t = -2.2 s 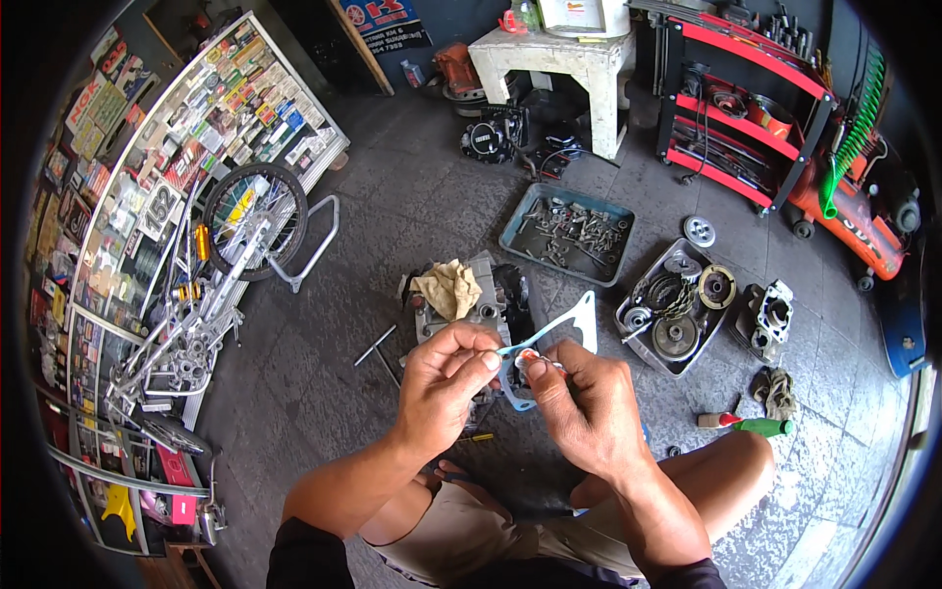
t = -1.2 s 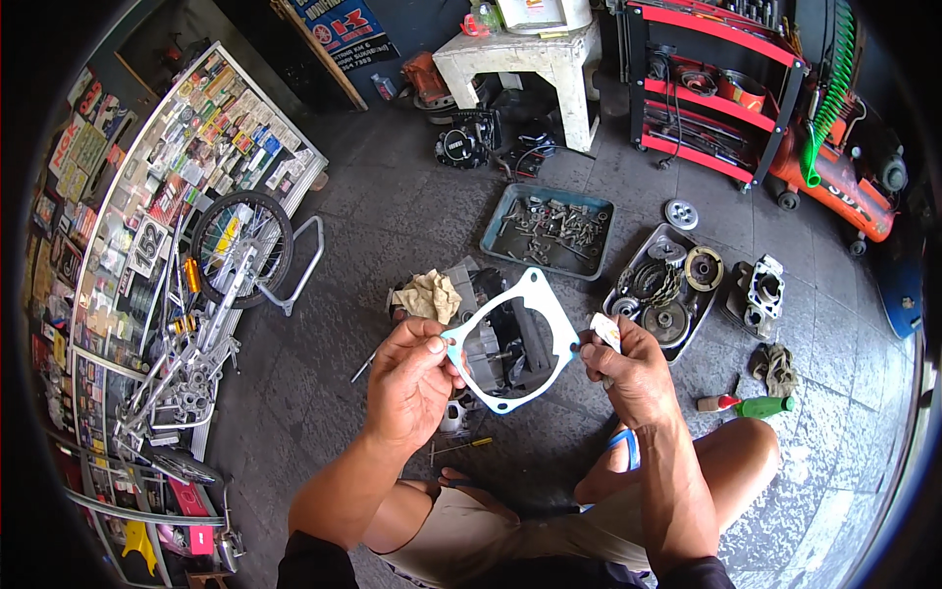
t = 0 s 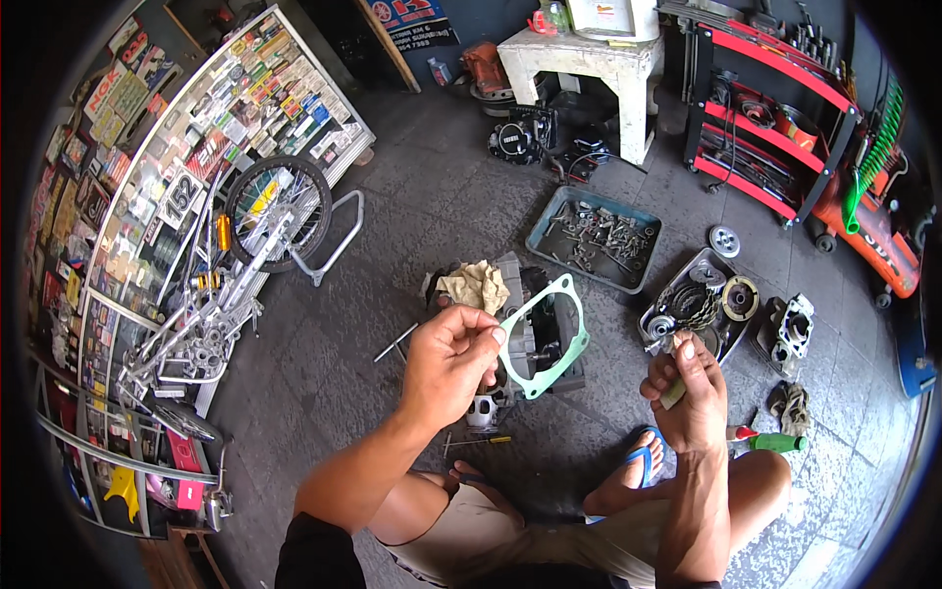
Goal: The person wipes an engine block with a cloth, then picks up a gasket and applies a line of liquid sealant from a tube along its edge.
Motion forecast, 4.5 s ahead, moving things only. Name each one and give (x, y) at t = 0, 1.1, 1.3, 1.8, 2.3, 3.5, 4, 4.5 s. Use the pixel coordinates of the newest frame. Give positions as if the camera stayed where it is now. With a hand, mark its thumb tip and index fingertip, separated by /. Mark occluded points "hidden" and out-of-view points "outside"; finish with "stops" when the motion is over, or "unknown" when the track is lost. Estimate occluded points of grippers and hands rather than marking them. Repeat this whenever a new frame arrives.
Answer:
green engine gasket: (543, 336) (566, 363) (569, 360) (576, 358) (580, 358) (590, 361) (581, 368) (582, 376)
small sealant tube: (676, 374) (584, 388) (583, 389) (583, 393) (585, 387) (582, 391) (603, 380) (615, 401)
left hand: (499, 333)/(497, 332) (537, 380)/(536, 375) (537, 381)/(536, 376) (543, 386)/(540, 380) (546, 393)/(543, 385) stops
right hand: (686, 343)/(673, 347) (562, 398)/(578, 394) (562, 398)/(579, 399) (564, 396)/(580, 406) (568, 388)/(584, 402) (571, 390)/(593, 408) (588, 386)/(606, 394) (603, 399)/(622, 416)

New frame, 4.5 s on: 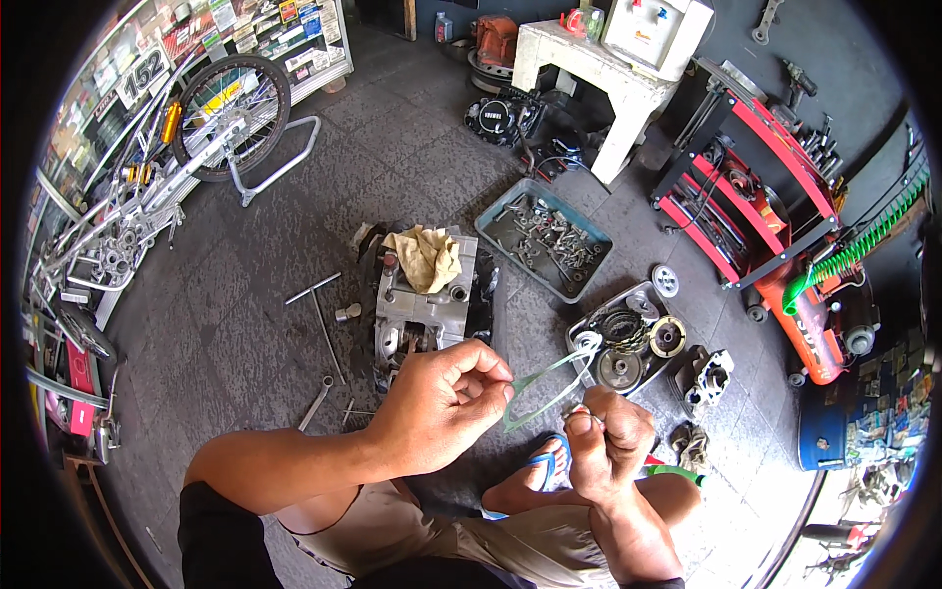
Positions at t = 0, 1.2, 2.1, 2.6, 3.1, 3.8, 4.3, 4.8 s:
green engine gasket: (549, 383) (553, 373) (572, 377) (579, 381) (585, 388) (565, 398) (585, 394) (577, 385)
small sealant tube: (581, 415) (581, 411) (585, 431) (576, 424) (565, 420) (604, 399) (641, 390) (628, 389)
left hand: (507, 394)/(504, 386) (505, 376)/(504, 374) (511, 388)/(513, 381) (520, 407)/(522, 395) (523, 413)/(525, 402) (520, 412)/(523, 401) stops
right hand: (573, 413)/(584, 431) (567, 425)/(599, 407) (572, 441)/(594, 429) (562, 435)/(583, 425) (557, 432)/(575, 421) (592, 412)/(614, 400) (639, 387)/(653, 378) (623, 399)/(636, 388)

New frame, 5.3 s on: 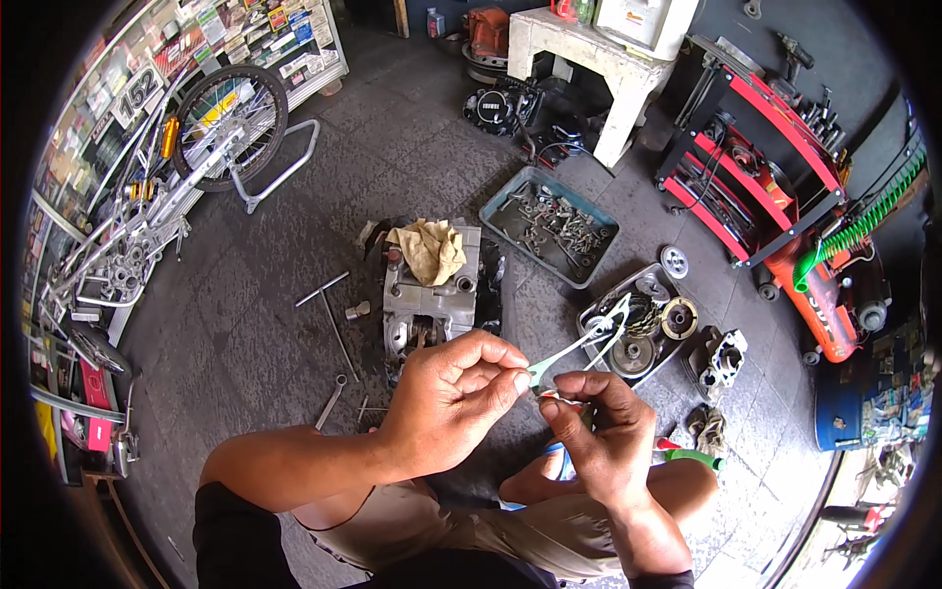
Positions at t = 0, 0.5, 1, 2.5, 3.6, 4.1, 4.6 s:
green engine gasket: (580, 348) (580, 340) (575, 333) (556, 327) (550, 318) (551, 339) (548, 349)
small sealant tube: (565, 399) (564, 403) (561, 399) (566, 397) (579, 374) (608, 335) (611, 360)
left hand: (521, 380)/(520, 369) (523, 375)/(522, 366) (520, 369)/(522, 357) (497, 352)/(495, 341) (476, 350)/(476, 336) (471, 360)/(472, 347) (466, 349)/(466, 335)
right hand: (551, 405)/(558, 388) (550, 408)/(556, 391) (548, 408)/(557, 393) (544, 395)/(555, 387) (568, 370)/(575, 369) (605, 338)/(608, 338) (606, 367)/(613, 365)

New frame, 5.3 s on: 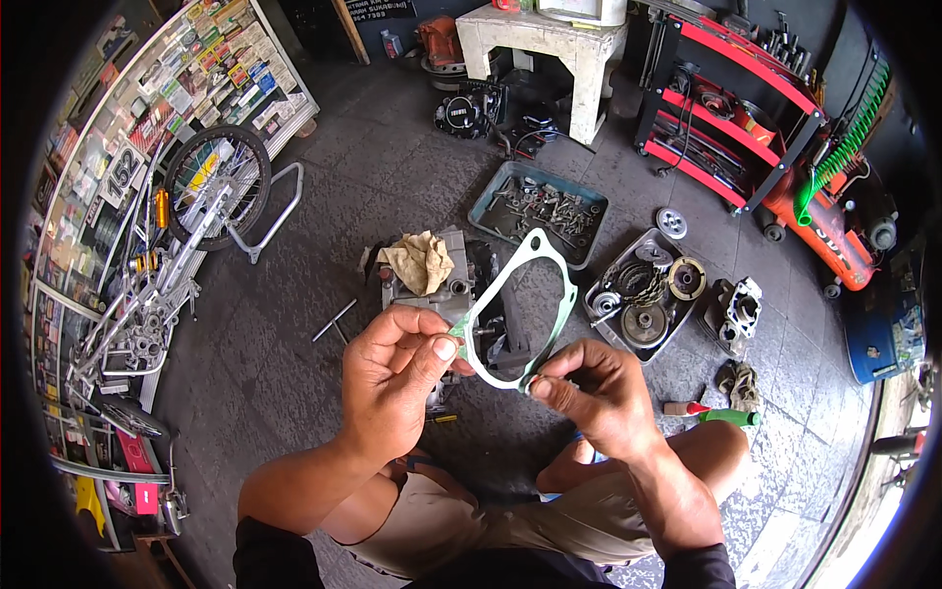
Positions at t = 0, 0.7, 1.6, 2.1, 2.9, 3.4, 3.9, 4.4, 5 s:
green engine gasket: (517, 312) (518, 322) (493, 350) (494, 348) (485, 323) (490, 328) (489, 319) stops
small sealant tube: (545, 384) (586, 321) (560, 307) (568, 312) (558, 335) (579, 310) (556, 342) (565, 344) (563, 349)
left hand: (445, 342)/(444, 330) (440, 343)/(442, 332) (440, 332)/(445, 326) (433, 328)/(439, 319) (409, 310)/(419, 299) (411, 309)/(420, 299) (410, 301)/(419, 291) stops
right hand: (537, 385)/(545, 380) (584, 323)/(590, 324) (550, 310)/(560, 296) (559, 313)/(570, 306) (550, 339)/(560, 332) (558, 311)/(569, 305) (548, 349)/(556, 339) (568, 340)/(563, 327) (558, 349)/(554, 341)

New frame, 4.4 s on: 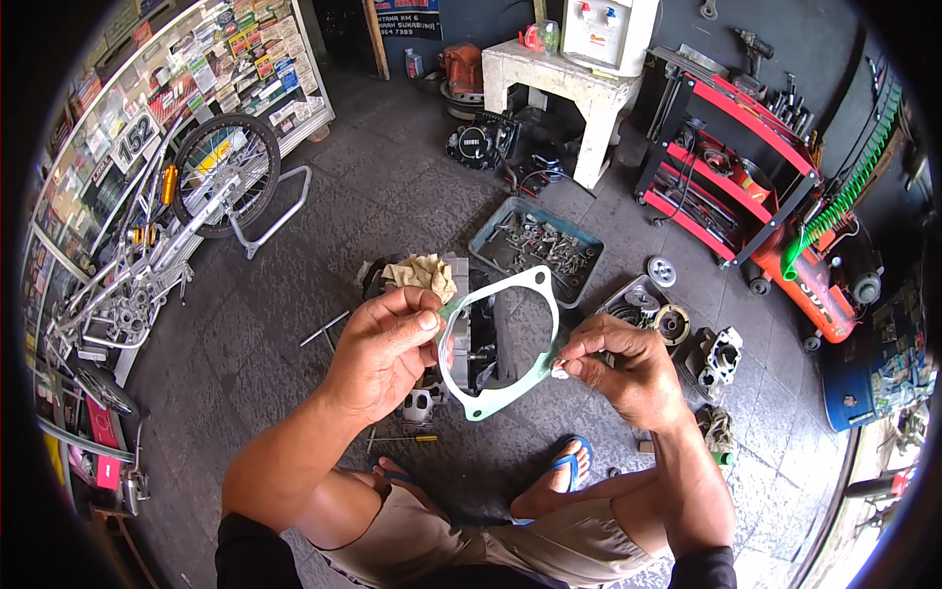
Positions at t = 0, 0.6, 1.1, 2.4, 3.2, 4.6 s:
green engine gasket: (499, 342) (498, 341) (497, 335) (502, 326) (513, 321) (493, 315)
small sealant tube: (565, 370) (562, 374) (564, 368) (500, 411) (492, 382) (504, 395)
left hand: (428, 314)/(437, 306) (429, 310)/(438, 306) (426, 306)/(436, 303) (435, 308)/(445, 304) (460, 327)/(466, 322) (423, 309)/(431, 302)
right hand: (568, 366)/(565, 354) (558, 374)/(555, 366) (566, 368)/(568, 360) (514, 401)/(523, 394) (499, 385)/(509, 379) (514, 390)/(520, 389)

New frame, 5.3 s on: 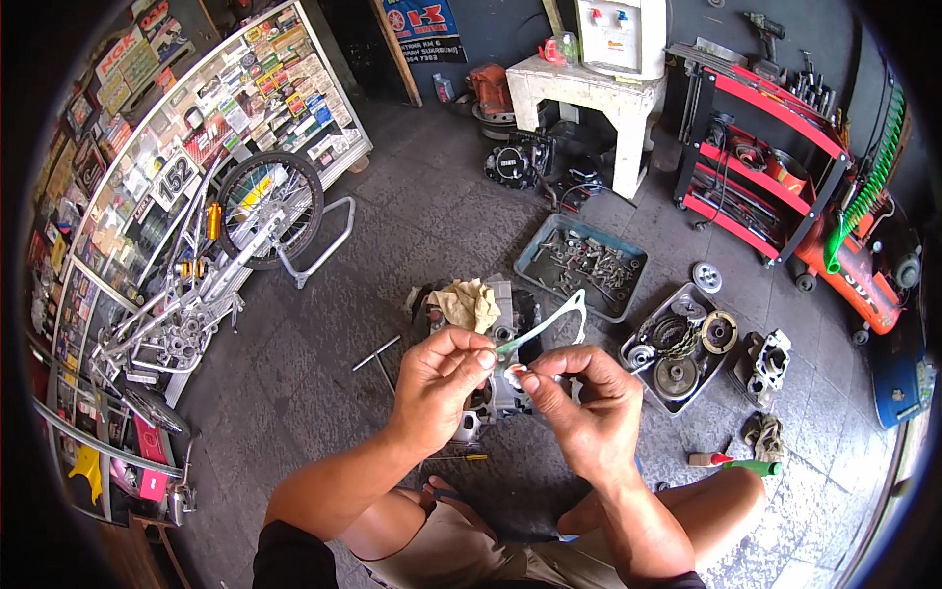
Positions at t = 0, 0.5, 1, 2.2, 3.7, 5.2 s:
small sealant tube: (520, 378) (578, 339) (603, 330) (584, 371) (554, 407) (544, 396)
left hand: (488, 357)/(492, 350) (488, 365)/(491, 354) (481, 353)/(486, 346) (463, 344)/(470, 336) (457, 336)/(465, 326) (470, 348)/(477, 338)
right hand: (532, 379)/(543, 371) (589, 325)/(596, 320) (611, 317)/(618, 309) (588, 364)/(594, 357) (559, 403)/(561, 390) (551, 390)/(550, 386)

